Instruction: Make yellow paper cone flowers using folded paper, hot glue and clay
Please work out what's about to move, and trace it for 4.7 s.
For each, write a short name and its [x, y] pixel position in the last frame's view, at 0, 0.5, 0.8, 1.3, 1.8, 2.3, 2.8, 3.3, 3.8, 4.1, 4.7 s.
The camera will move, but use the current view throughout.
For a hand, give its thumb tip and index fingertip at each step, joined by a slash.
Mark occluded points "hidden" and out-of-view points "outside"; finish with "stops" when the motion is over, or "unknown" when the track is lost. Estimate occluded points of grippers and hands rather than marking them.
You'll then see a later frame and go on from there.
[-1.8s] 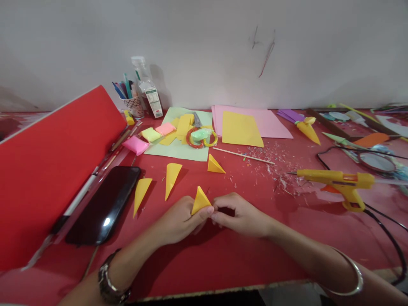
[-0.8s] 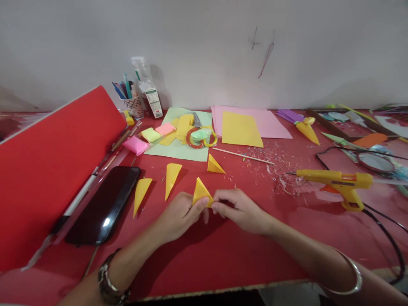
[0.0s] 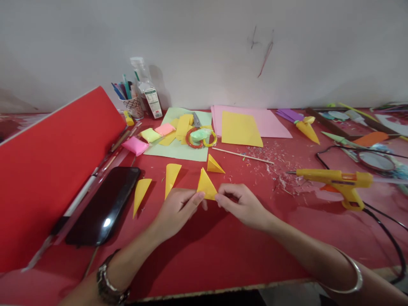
folded yellow paper triangle: [206, 186] [204, 185] [205, 187] [217, 177] [230, 156] [227, 159] [227, 159] [218, 166] [209, 187] [216, 195] [213, 192]
yellow paper cone: [141, 193] [141, 193] [141, 193] [141, 193] [141, 193] [134, 199] [131, 200] [137, 194] stops
left hand: [203, 191]/[203, 212] [194, 184]/[201, 211] [197, 186]/[202, 212] [202, 190]/[204, 211] [204, 197]/[205, 215] [176, 174]/[168, 156] [173, 177]/[164, 161] [175, 175]/[172, 173] [191, 184]/[189, 162] [211, 206]/[215, 198] [205, 199]/[208, 200]
right hand: [215, 197]/[223, 208] [214, 196]/[222, 205] [213, 196]/[220, 205] [222, 180]/[225, 191] [235, 164]/[235, 175] [230, 170]/[233, 176] [232, 169]/[235, 180] [229, 174]/[225, 180] [221, 183]/[223, 194] [221, 191]/[227, 198] [244, 155]/[239, 154]

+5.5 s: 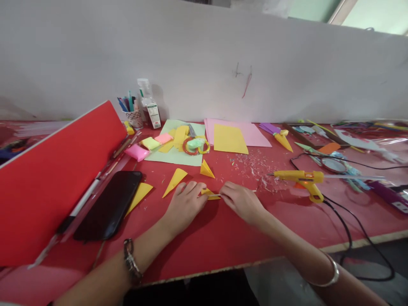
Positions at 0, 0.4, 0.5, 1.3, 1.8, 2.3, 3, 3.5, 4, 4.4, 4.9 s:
folded yellow paper triangle: [209, 194] [207, 192] [207, 193] [206, 189] [210, 194] [205, 187] [208, 192] [208, 191] [207, 191] [205, 189] [200, 190]
left hand: [203, 197]/[203, 199] [201, 198]/[203, 198] [201, 199]/[202, 200] [207, 197]/[206, 199] [209, 195]/[206, 196] [206, 195]/[205, 197] [207, 195]/[203, 197] [201, 192]/[199, 198] [201, 191]/[198, 197] [204, 192]/[192, 197] [206, 194]/[202, 202]
right hand: [223, 194]/[222, 199] [217, 201]/[213, 199] [216, 201]/[212, 199] [215, 197]/[215, 200] [214, 194]/[213, 198] [214, 194]/[213, 197] [217, 193]/[216, 198] [215, 191]/[214, 195] [212, 196]/[218, 198] [215, 192]/[219, 199] [212, 194]/[214, 197]

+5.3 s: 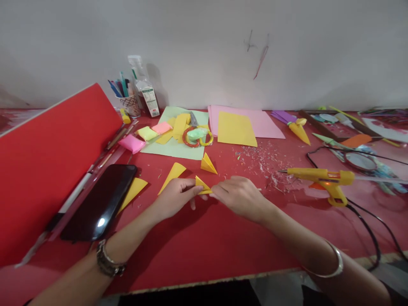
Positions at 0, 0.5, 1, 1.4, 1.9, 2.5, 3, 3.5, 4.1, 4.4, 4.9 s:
folded yellow paper triangle: [202, 186] [207, 196] [201, 189] [206, 193] [208, 194] [208, 202] [211, 205] [204, 194] [181, 207] [181, 207] [186, 213]
thin wooden stick: [221, 193] [222, 194] [224, 195] hidden hidden hidden hidden [222, 197] [227, 166] [222, 171] [228, 167]
left hand: [204, 186]/[204, 199] [209, 200]/[202, 208] [205, 189]/[201, 205] [205, 192]/[204, 207] [207, 196]/[203, 208] [209, 204]/[196, 204] [207, 202]/[201, 199] [202, 193]/[196, 190] [182, 173]/[174, 181] [190, 185]/[185, 186] [185, 201]/[187, 200]
right hand: [214, 192]/[219, 198] [212, 201]/[220, 212] [215, 193]/[217, 197] [212, 199]/[219, 202] [212, 198]/[213, 201] [211, 203]/[220, 213] [214, 206]/[226, 220] [215, 204]/[221, 210] [224, 173]/[223, 171] [216, 178]/[215, 174] [224, 170]/[224, 174]

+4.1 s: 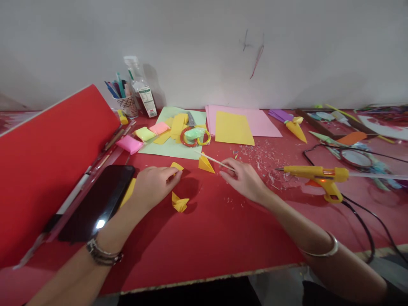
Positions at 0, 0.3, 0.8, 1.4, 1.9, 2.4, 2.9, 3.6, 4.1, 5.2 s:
folded yellow paper triangle: [180, 203] [180, 203] [183, 212] [196, 182] [188, 198] [187, 192] [191, 181] [192, 176] stops
folded yellow paper triangle: [205, 164] [205, 164] [212, 160] [213, 158] [213, 160] [213, 160] [213, 160] [205, 184] [199, 180] [188, 182]
thin wooden stick: [224, 165] [219, 170] [225, 166] [226, 165] [226, 167] [226, 167] [226, 167] [214, 186] [209, 185] [219, 180]
yellow paper cone: [175, 168] [175, 168] [172, 170] [162, 172] stops
left hand: [179, 172]/[172, 181] [187, 184]/[183, 185] [183, 200]/[185, 200] [187, 179]/[190, 182] [188, 182]/[195, 179] [198, 207]/[201, 178] [186, 189]/[193, 172] [200, 191]/[195, 193] [197, 183]/[194, 196] [189, 187]/[192, 190]
right hand: [221, 172]/[220, 170] [213, 177]/[213, 173] [221, 169]/[221, 173] [223, 169]/[223, 173] [222, 170]/[222, 174] [222, 170]/[222, 173] [223, 170]/[222, 174] [217, 195]/[223, 197] [211, 191]/[209, 191] [215, 184]/[210, 178]

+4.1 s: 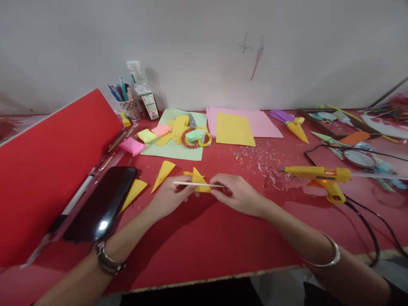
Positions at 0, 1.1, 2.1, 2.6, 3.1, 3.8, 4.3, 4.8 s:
folded yellow paper triangle: [200, 181] [189, 183] [194, 190] [195, 193] [200, 201] [200, 196] [196, 189] [202, 199]
thin wooden stick: [210, 185] [221, 181] [225, 189] [222, 191] [218, 197] [220, 196] [228, 188] [225, 195]
left hand: [198, 184]/[196, 197] [191, 187]/[193, 191] [205, 193]/[195, 207] [205, 198]/[202, 208] [200, 199]/[195, 210] [207, 196]/[197, 217] [203, 186]/[197, 218] [207, 197]/[197, 209]
right hand: [212, 191]/[210, 192] [217, 185]/[211, 179] [209, 193]/[208, 190] [206, 199]/[212, 203] [207, 201]/[221, 209] [209, 200]/[220, 209] [212, 191]/[213, 194] [211, 200]/[217, 205]

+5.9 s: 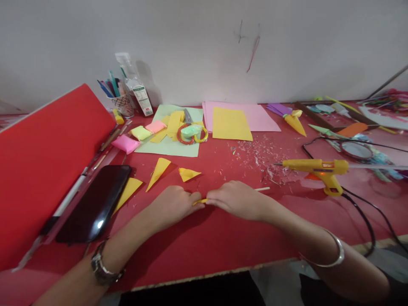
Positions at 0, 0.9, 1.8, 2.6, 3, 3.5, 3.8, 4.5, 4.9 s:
folded yellow paper triangle: [201, 201] [199, 201] [204, 201] [205, 203] [204, 203] [196, 189] [189, 179] [195, 192] [199, 196]
thin wooden stick: [228, 196] [226, 193] hidden hidden hidden [222, 186] [230, 171] [232, 165] [232, 165]
left hand: [205, 202]/[191, 208] [201, 201]/[189, 210] [205, 200]/[191, 204] [208, 205]/[192, 206] [208, 205]/[192, 206] [198, 190]/[185, 191] [191, 183]/[185, 180] [198, 195]/[199, 189] [201, 200]/[202, 194]
right hand: [208, 202]/[215, 206] [210, 200]/[213, 202] [208, 202]/[216, 217] [208, 205]/[219, 216] [207, 205]/[218, 216] [209, 192]/[211, 196] [217, 176]/[218, 180] [203, 193]/[200, 190] [205, 191]/[203, 194]

